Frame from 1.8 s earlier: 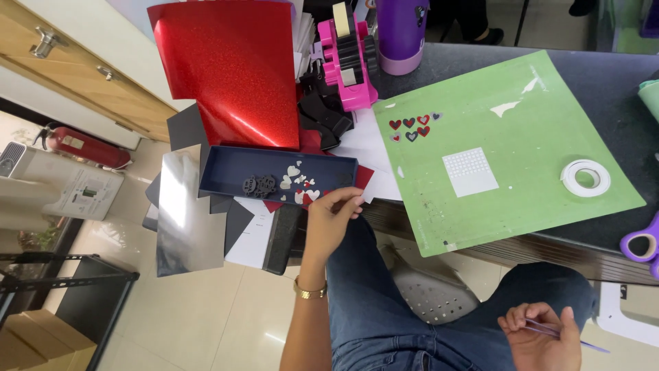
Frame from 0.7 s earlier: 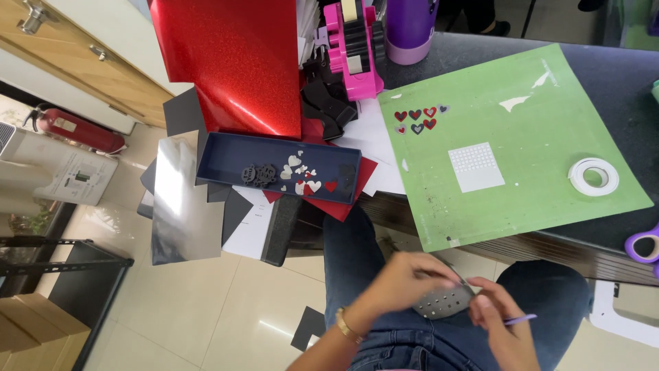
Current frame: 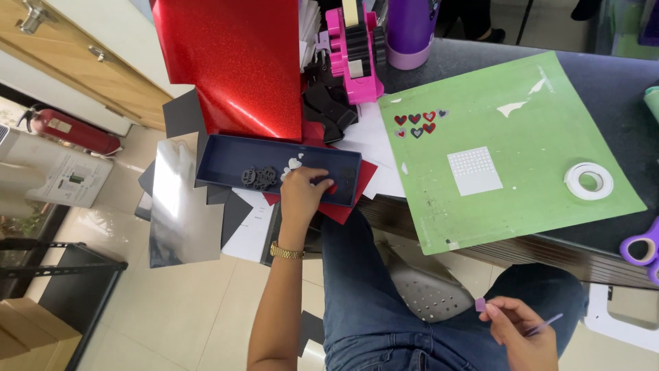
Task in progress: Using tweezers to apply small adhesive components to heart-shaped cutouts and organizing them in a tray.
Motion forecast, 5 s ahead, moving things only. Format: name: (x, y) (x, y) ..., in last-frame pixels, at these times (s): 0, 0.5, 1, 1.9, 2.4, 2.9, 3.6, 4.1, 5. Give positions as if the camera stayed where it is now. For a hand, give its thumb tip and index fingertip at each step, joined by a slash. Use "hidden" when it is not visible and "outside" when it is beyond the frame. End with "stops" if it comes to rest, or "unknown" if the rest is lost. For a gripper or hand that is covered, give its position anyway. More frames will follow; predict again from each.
purple tweezers: (537, 329) (535, 328) (560, 333) (648, 349) (655, 349) (646, 346) (643, 344) (561, 312) (491, 299)
silver heart cutout: (480, 305) (480, 304) (505, 303) (574, 310) (574, 321) (566, 324) (562, 324) (482, 301) (430, 294)
small black heart cutout: hidden hidden hidden (599, 301) (590, 309) (577, 311) (573, 310) (513, 297) (426, 278)
left hand: (329, 181)/(328, 172) (333, 185)/(334, 181) (325, 175)/(327, 169) (580, 306)/(596, 309) (574, 319)/(586, 318) (566, 319)/(576, 320) (556, 312)/(566, 317) (467, 300)/(475, 297) (417, 291)/(426, 286)
right hand: (491, 306)/(488, 303) (491, 307)/(488, 304) (511, 304)/(510, 308) (569, 307)/(568, 303) (579, 315)/(563, 311) (572, 315)/(552, 314) (566, 317)/(547, 314) (498, 306)/(483, 290) (443, 286)/(432, 276)

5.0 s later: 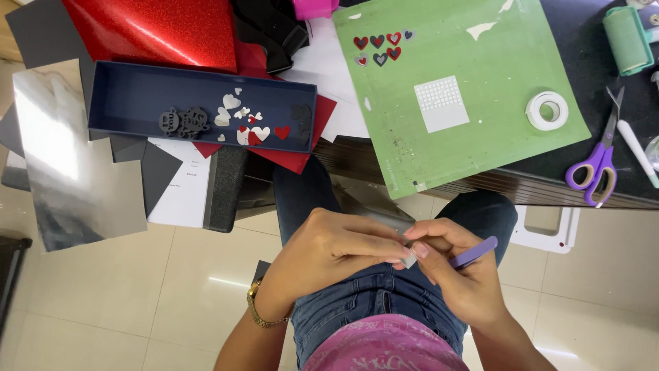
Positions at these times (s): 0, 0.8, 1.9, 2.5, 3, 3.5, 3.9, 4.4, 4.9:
purple tweezers: (470, 255) (529, 255) (577, 279) (556, 280) (556, 287) (562, 290) (561, 286) (534, 267) (514, 262)
silver heart cutout: (409, 259) (453, 244) (516, 260) (506, 255) (504, 267) (506, 264) (502, 262) (474, 254) (455, 256)
small black heart cutout: (408, 245) hidden hidden (514, 251) (515, 255) (504, 256) (499, 256) (472, 248) (459, 243)
left hand: (398, 260)/(409, 255) (364, 239)/(371, 230) (369, 229)/(373, 233) (507, 255)/(509, 253) (514, 260)/(514, 253) (508, 260)/(514, 241) (506, 277)/(511, 250) (482, 267)/(482, 242) (457, 247)/(458, 243)
right hand: (419, 245)/(406, 235) (464, 241)/(456, 227) (528, 257)/(521, 248) (509, 258)/(505, 253) (504, 264)/(501, 260) (507, 260)/(500, 253) (508, 259)/(499, 253) (474, 250)/(475, 243) (457, 249)/(460, 244)

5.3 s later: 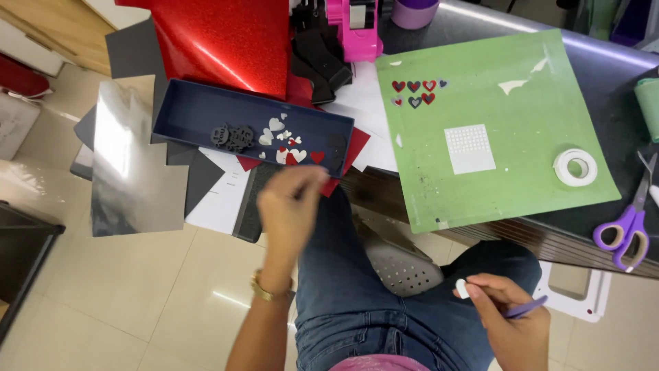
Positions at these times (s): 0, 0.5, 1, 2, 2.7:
purple tweezers: (523, 308) (524, 328) (572, 323) (569, 218) (491, 274)
silver heart cutout: (462, 289) (481, 302) (528, 300) (516, 202) (516, 202)
left hand: (323, 179)/(328, 177) (298, 144)/(299, 140) unknown
right hand: (471, 289)/(468, 281) (487, 303)/(486, 296) (537, 295)/(530, 290) (544, 209)/(542, 206) (482, 274)/(469, 264)

